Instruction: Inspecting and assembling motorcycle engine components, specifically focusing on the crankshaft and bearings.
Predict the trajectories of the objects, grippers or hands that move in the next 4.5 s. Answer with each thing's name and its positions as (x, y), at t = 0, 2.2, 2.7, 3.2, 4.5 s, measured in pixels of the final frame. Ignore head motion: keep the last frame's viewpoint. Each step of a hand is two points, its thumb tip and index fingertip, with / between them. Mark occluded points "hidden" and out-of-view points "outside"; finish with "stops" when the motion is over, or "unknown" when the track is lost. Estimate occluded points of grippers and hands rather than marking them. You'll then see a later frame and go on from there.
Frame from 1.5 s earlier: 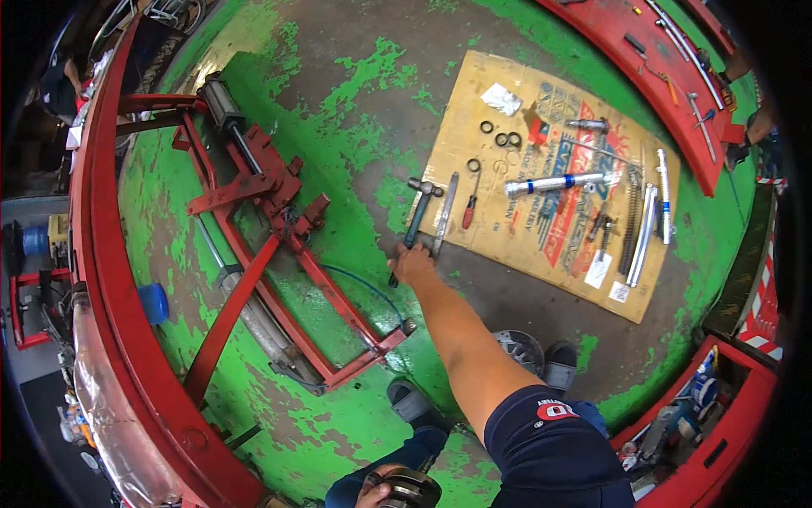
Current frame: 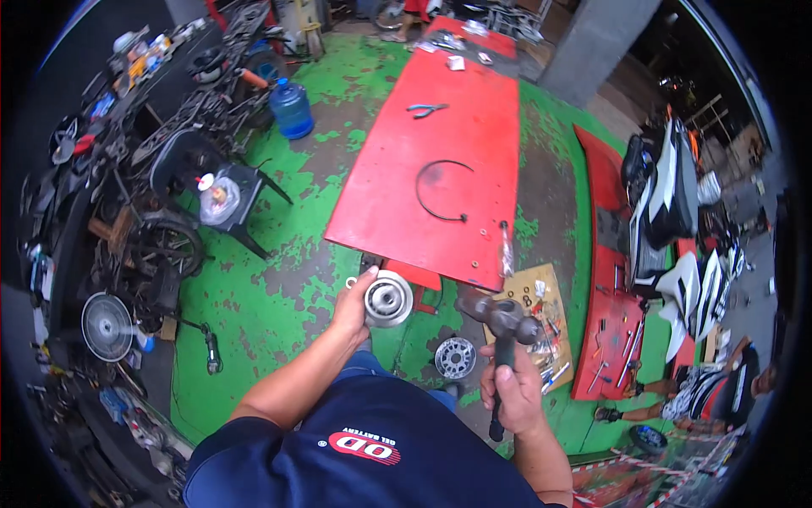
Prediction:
ball-peen hammer: (504, 353) (432, 297) (548, 437) (403, 311) (425, 248)
crankshaft with connecting rod: (387, 298) (345, 257) (345, 249) (352, 254) (298, 264)
metal sleeve tube: hidden (391, 250) (397, 250) (404, 259) (284, 258)
small ball bearing: hidden (334, 253) (335, 248) (343, 254) (280, 244)
left hand: (372, 270)/(385, 277) (327, 233)/(336, 235) (327, 226)/(337, 228) (333, 228)/(342, 230) (279, 236)/(295, 244)
right hand: (507, 365)/(490, 352) (403, 307)/(404, 325) (532, 459)/(486, 424) (375, 316)/(388, 335) (329, 231)/(330, 190)

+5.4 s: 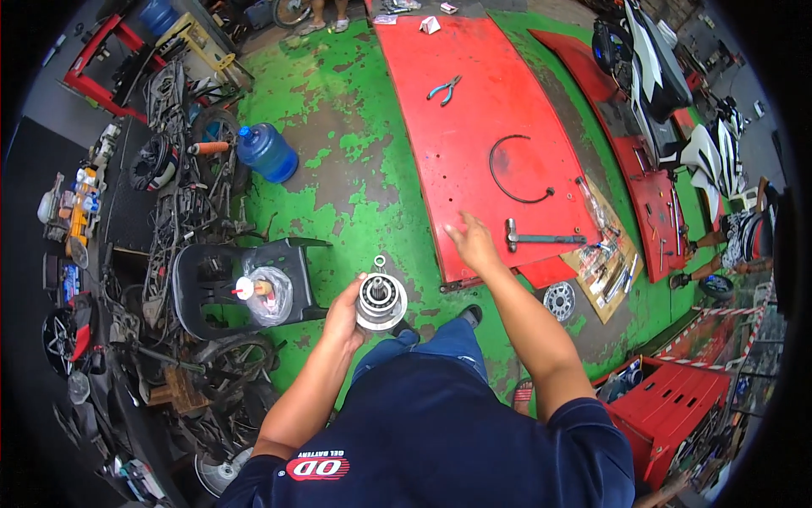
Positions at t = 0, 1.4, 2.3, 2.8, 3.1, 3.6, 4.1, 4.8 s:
crankshaft with connecting rod: (379, 301) (387, 262) (310, 119) (322, 42) (323, 8) (292, 3) (267, 1) (238, 16)
metal sleeve tube: (377, 290) hidden (480, 237) stops
small ball bearing: (377, 293) (460, 237) (459, 223) stops
left hand: (360, 275)/(378, 279) (369, 228)/(387, 238) (297, 86)/(324, 97) (314, 38)/(336, 31) (310, 11)/outside outside/(288, 3) outside/(270, 3) (230, 21)/(238, 18)
right hand: (448, 227)/(464, 209) (450, 251)/(467, 231) (348, 113)/(307, 134) (348, 36)/(312, 61) (331, 11)/(327, 17) (280, 16)/outside (265, 6)/outside (247, 10)/(237, 11)

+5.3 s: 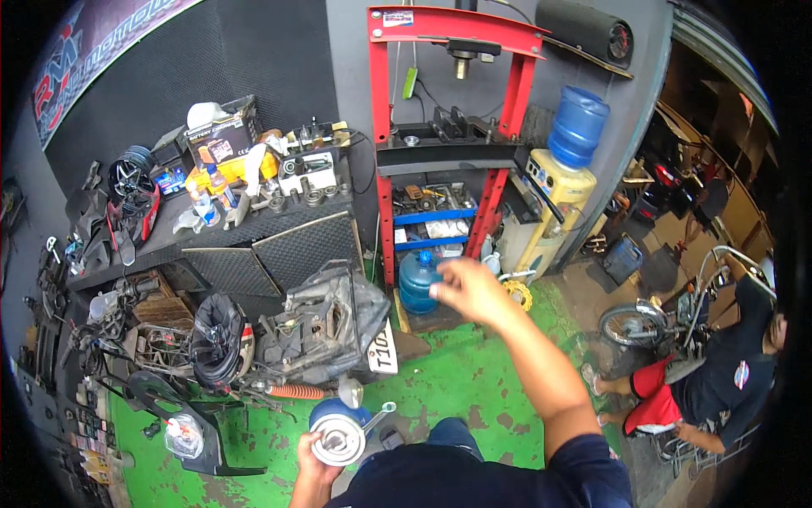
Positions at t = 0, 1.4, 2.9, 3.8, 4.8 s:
crankshaft with connecting rod: (337, 439) (358, 469) outside hidden hidden
large ball bearing: (411, 140) (370, 193) hidden hidden hidden
left hand: (314, 433)/(337, 421) (346, 489)/(336, 462) outside unknown
right hand: (435, 291)/(443, 275) (386, 199)/(371, 195) unknown

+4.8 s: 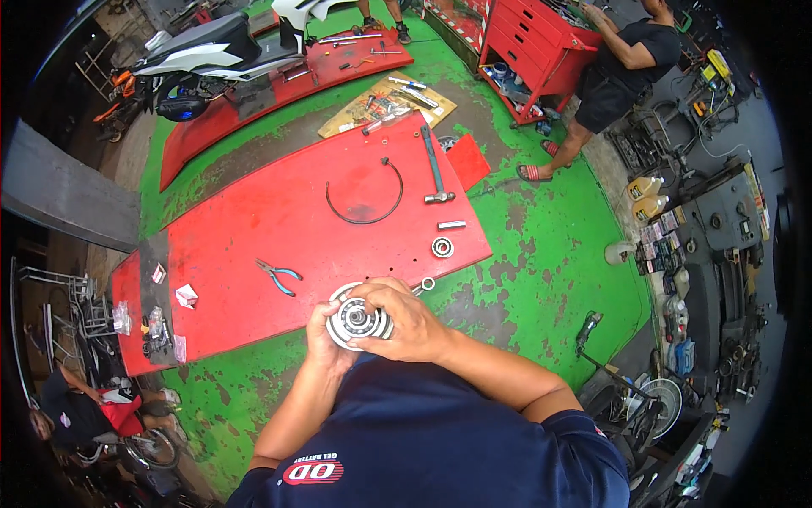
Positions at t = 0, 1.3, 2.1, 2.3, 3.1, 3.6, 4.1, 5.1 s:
crankshaft with connecting rod: (357, 317) (329, 314) (348, 295) (346, 302) (342, 317) (354, 304) (354, 310) (357, 300)
small ball bearing: (441, 246) (453, 246) (360, 241) (378, 233) (419, 240) (414, 240) (433, 247) (347, 280)
large ball bearing: (359, 317) (452, 244) (365, 222) (379, 219) (417, 236) (349, 297) (350, 311) (360, 298)
left hand: (332, 301)/(363, 290) (299, 311)/(323, 295) (323, 290)/(347, 273) (317, 300)/(340, 283) (316, 316)/(334, 300) (328, 300)/(350, 279) (321, 310)/(347, 292) (331, 296)/(351, 275)
right hand: (361, 342)/(362, 301) (446, 260)/(451, 249) (383, 231)/(355, 231) (399, 215)/(369, 229) (420, 259)/(420, 243) (368, 325)/(346, 278) (433, 267)/(432, 235) (375, 309)/(341, 262)

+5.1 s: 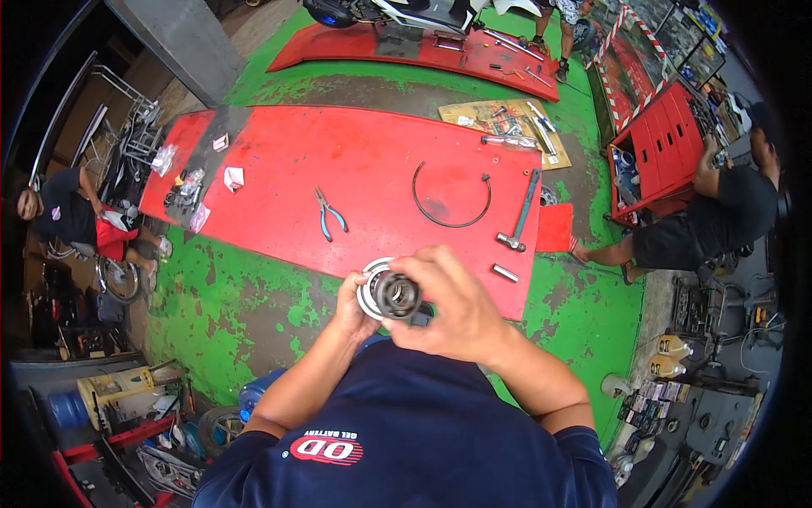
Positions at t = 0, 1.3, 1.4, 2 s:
crankshaft with connecting rod: (384, 291) (300, 339) (294, 341) (197, 360)
metal sleeve tube: (505, 273) (499, 269) (499, 269) (309, 283)
small ball bearing: (397, 293) (279, 345) (273, 346) (176, 366)
large ball bearing: (388, 291) (296, 342) (291, 343) (197, 362)
left hand: (364, 273)/(393, 265) (276, 338)/(300, 320) (270, 340)/(293, 321) (185, 365)/(191, 347)
right hand: (399, 321)/(398, 264) (495, 276)/(500, 262) (494, 276)/(500, 263) (324, 276)/(322, 264)

